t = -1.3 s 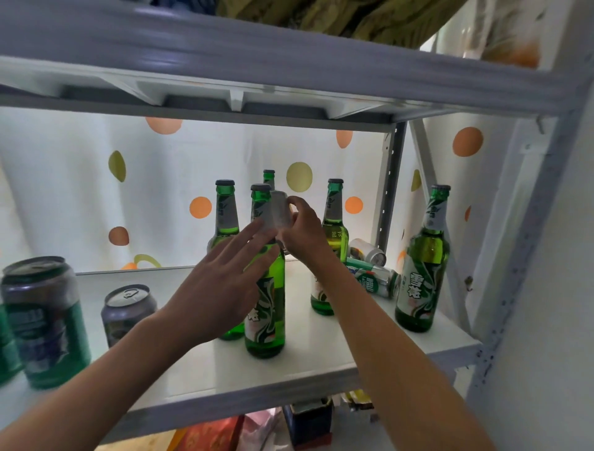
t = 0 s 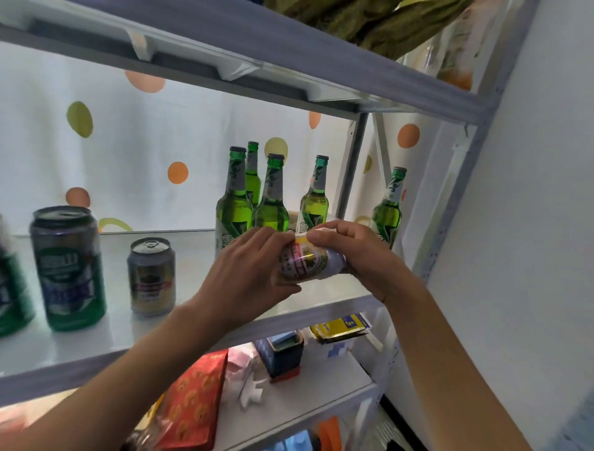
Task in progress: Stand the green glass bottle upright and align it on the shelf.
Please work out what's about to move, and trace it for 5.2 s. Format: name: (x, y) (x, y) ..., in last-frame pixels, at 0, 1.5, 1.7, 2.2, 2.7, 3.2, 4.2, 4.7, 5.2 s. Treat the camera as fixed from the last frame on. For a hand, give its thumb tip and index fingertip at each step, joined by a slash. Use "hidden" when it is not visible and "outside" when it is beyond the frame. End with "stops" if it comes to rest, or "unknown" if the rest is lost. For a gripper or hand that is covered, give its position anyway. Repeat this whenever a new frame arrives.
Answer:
small silver beer can: (308, 259) (196, 279) stops
tall green Laoshan beer can: (337, 239) (337, 239) (337, 239) (337, 239) (337, 239) (332, 236) (341, 182) (372, 183) (353, 221)
left hand: (296, 293)/(290, 239) (160, 306)/(161, 248) (182, 291)/(180, 244) (291, 269)/(303, 236) (318, 230)/(338, 207) (327, 214)/(339, 202) (322, 223)/(326, 211) (347, 201)/(348, 176) (356, 272)/(331, 200)
right hand: (303, 241)/(308, 236) (183, 279)/(207, 239) (181, 275)/(205, 231) (317, 254)/(317, 229) (333, 240)/(334, 219) (334, 244)/(340, 230) (340, 191)/(351, 181) (372, 188)/(396, 174) (348, 190)/(375, 162)

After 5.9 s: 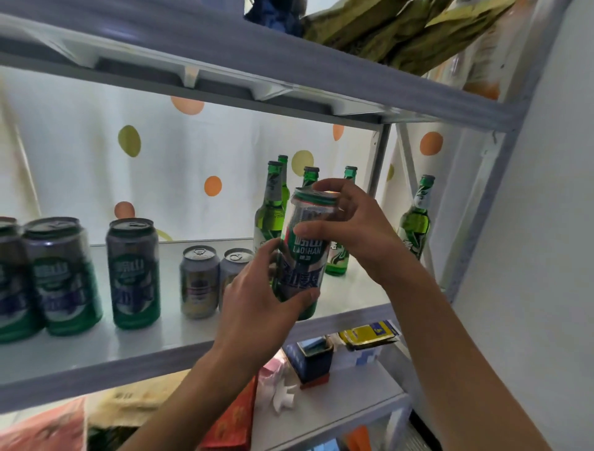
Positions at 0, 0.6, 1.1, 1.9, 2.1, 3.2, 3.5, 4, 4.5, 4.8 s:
tall green Laoshan beer can: (304, 253) (322, 261) (345, 260) (334, 264) stops
small silver beer can: (361, 230) (361, 230) (361, 230) (361, 230) (361, 230) (361, 230) (361, 230) (360, 230) (361, 202) (379, 175)
left hand: (319, 292)/(286, 237) (325, 298)/(304, 248) (325, 270)/(331, 240) (352, 226)/(366, 208) (369, 201)/(386, 184) (361, 197)/(366, 181) (364, 198)/(370, 182) (363, 201)/(366, 185) (359, 198)/(368, 172) (352, 199)/(369, 152)
right hand: (300, 234)/(314, 193) (318, 245)/(343, 197) (341, 249)/(355, 204) (364, 234)/(363, 212) (374, 225)/(363, 218) (335, 235)/(333, 213) (333, 233)/(333, 218) (340, 234)/(341, 232) (357, 197)/(356, 212) (378, 171)/(375, 186)

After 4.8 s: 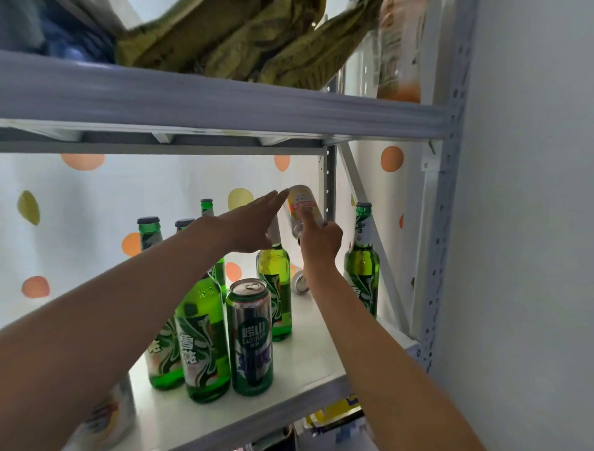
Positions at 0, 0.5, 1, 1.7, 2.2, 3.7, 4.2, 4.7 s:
small silver beer can: (303, 210) (316, 214) (328, 227) (299, 312) (288, 334) stops
small silver beer can: (299, 281) (299, 281) (299, 281) (299, 281) (299, 281) (299, 281) (299, 281) (253, 272)
left hand: (273, 245)/(285, 185) (289, 246)/(307, 172) (327, 269)/(297, 238) (282, 246)/(290, 217) (281, 224)/(278, 194) (262, 202)/(278, 203) stops
right hand: (302, 205)/(307, 222) (313, 209)/(330, 202) (323, 222)/(342, 199) (291, 310)/(298, 270) (285, 334)/(280, 293) unknown

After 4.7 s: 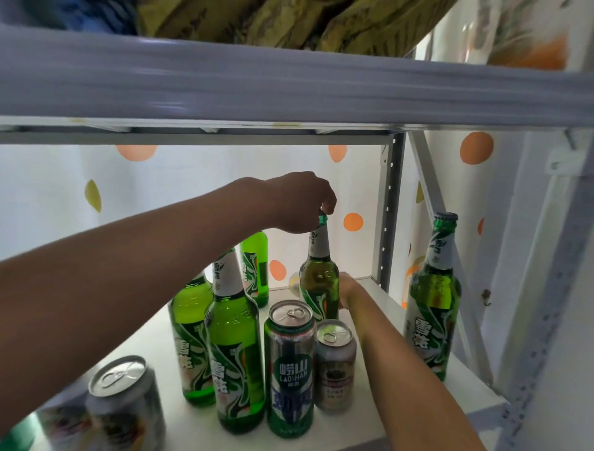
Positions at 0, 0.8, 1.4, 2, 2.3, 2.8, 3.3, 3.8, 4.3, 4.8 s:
small silver beer can: (297, 284) (359, 219) (411, 286) (389, 355) (380, 367) (377, 376) (381, 373) stops
green glass beer bottle: (319, 279) (319, 279) (319, 279) (319, 279) (319, 279) (319, 279) (319, 279) (325, 285) (339, 276) (350, 273)
green glass beer bottle: (432, 299) (432, 299) (432, 299) (432, 299) (432, 299) (432, 299) (432, 299) (433, 303) (417, 290) (406, 285)
left hand: (308, 210)/(330, 209) (311, 218)/(326, 196) (394, 344)/(392, 240) (325, 371)/(343, 286) (297, 388)/(319, 314) (330, 408)/(350, 342) (342, 272)/(307, 241) (354, 287)/(316, 265) (369, 287)/(328, 260) (374, 296)/(355, 284)
right hand: (310, 282)/(314, 290) (368, 216)/(366, 241) (431, 245)/(485, 230) (376, 326)/(414, 300) (367, 346)/(401, 318) (355, 362)/(386, 330) (449, 310)/(459, 316) (396, 303)/(446, 283) (388, 303)/(404, 286) (381, 296)/(401, 279)

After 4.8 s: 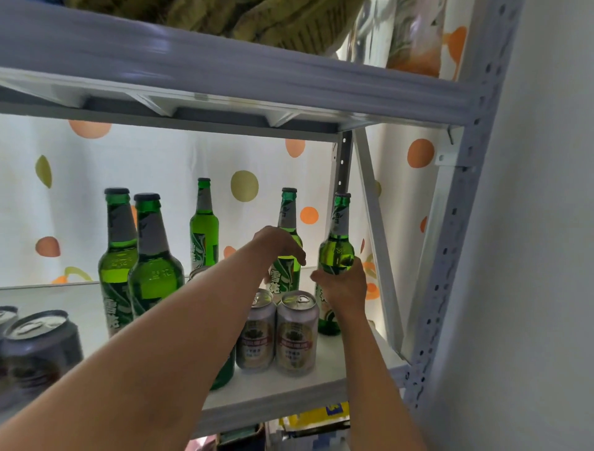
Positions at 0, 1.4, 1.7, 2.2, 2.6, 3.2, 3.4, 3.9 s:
green glass beer bottle: (286, 253) outside hidden hidden hidden hidden hidden hidden
left hand: (304, 273)/(291, 264) (63, 324)/outside unknown
right hand: (312, 275)/(333, 261) (149, 269)/(225, 180) unknown

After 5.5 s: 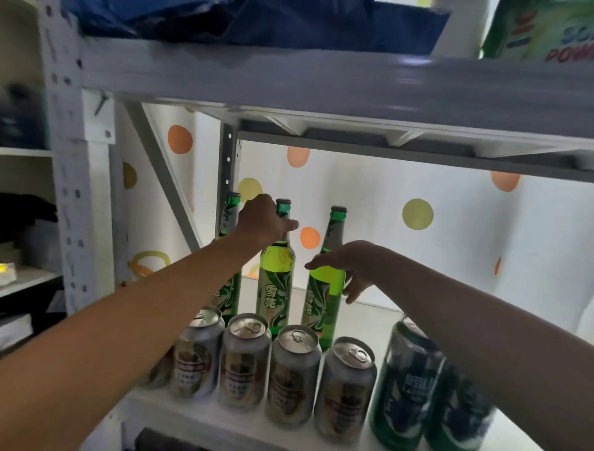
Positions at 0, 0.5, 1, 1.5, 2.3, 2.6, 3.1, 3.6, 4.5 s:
green glass beer bottle: (276, 272) (274, 274) (258, 272) (258, 275) (258, 275) hidden hidden hidden hidden
green glass beer bottle: (326, 279) (308, 279) (292, 274) (289, 272) (339, 296) hidden hidden hidden hidden
left hand: (299, 223)/(275, 216) (295, 228)/(277, 209) (271, 221)/(264, 207) (282, 213)/(268, 195) outside unknown
right hand: (306, 268)/(331, 267) (290, 272)/(308, 265) (280, 268)/(287, 259) (282, 270)/(287, 257) outside unknown

